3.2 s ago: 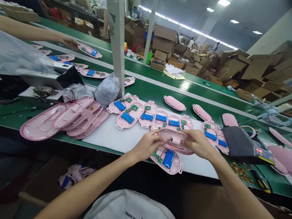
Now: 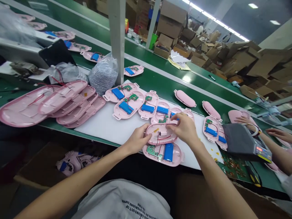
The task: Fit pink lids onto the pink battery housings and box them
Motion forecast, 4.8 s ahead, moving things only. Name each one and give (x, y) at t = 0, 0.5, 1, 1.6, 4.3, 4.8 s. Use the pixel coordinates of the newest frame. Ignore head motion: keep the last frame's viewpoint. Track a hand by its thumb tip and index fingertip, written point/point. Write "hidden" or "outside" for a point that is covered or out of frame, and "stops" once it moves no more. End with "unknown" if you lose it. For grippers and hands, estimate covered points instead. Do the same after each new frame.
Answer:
pink lid: (162, 133) (156, 129) (151, 126) (161, 126) (185, 88) (185, 88)
pink battery housing: (133, 71) (133, 71) (133, 71) (133, 71) (161, 101) (165, 139)
piece of amber tape: (156, 130) (156, 127) (157, 123) hidden hidden hidden
right hand: (167, 124)/(169, 121) (266, 154)/(256, 155) (251, 147)/(250, 150) (156, 139)/(156, 140) unknown

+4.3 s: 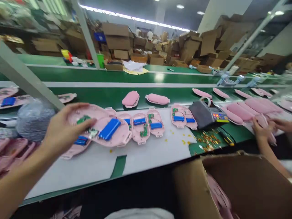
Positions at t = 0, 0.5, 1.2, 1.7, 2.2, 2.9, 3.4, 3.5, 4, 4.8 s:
pink battery housing: (100, 127) (128, 160) (131, 164) (131, 164) (131, 164) (131, 164) (131, 164) (131, 164) (128, 174) (128, 171)
pink lid: hidden outside outside outside outside outside (227, 161) (210, 154) (143, 157) (120, 154)
pink lid: hidden hidden (254, 214) outside outside outside hidden hidden hidden hidden
left hand: (94, 116)/(86, 105) (122, 160)/(123, 144) outside/(259, 199) outside (287, 200)/(288, 205) (259, 185)/(260, 190) outside outside (103, 163)/(108, 160) (111, 155)/(112, 149)

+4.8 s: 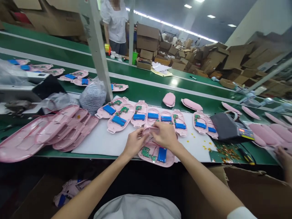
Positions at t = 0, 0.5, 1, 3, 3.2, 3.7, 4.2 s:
pink lid: (153, 135) (156, 132) (159, 129) (159, 127) (158, 128) (140, 132) (145, 144)
piece of amber tape: hidden hidden (234, 135) (146, 126) (142, 129) (137, 132) hidden
right hand: (149, 131)/(149, 129) (247, 135)/(241, 139) (230, 131)/(229, 133) (220, 127)/(219, 128) (154, 139)/(150, 140) (139, 140)/(139, 144) (159, 145)/(164, 134)

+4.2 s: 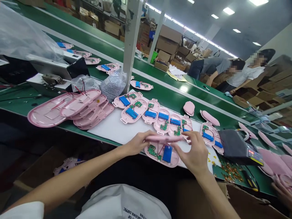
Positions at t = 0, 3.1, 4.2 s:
pink lid: (164, 139) (184, 99) (184, 99)
pink battery housing: (141, 85) (161, 145) (163, 152)
pink lid: hidden (255, 188) (173, 134)
left hand: (149, 143)/(158, 137) (155, 129)/(154, 126) (156, 132)/(160, 134)
right hand: (171, 145)/(177, 136) outside (190, 135)/(182, 128)

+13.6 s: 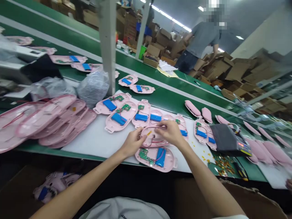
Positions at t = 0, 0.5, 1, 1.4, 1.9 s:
pink lid: (154, 137) (151, 133) (147, 130) (149, 131) (148, 135)
piece of amber tape: (149, 133) (145, 130) (142, 127) (141, 130) (139, 135)
right hand: (150, 129)/(151, 127) (242, 147)/(235, 150) (225, 138)/(222, 140) (145, 141)/(142, 143) (139, 140)/(145, 144)

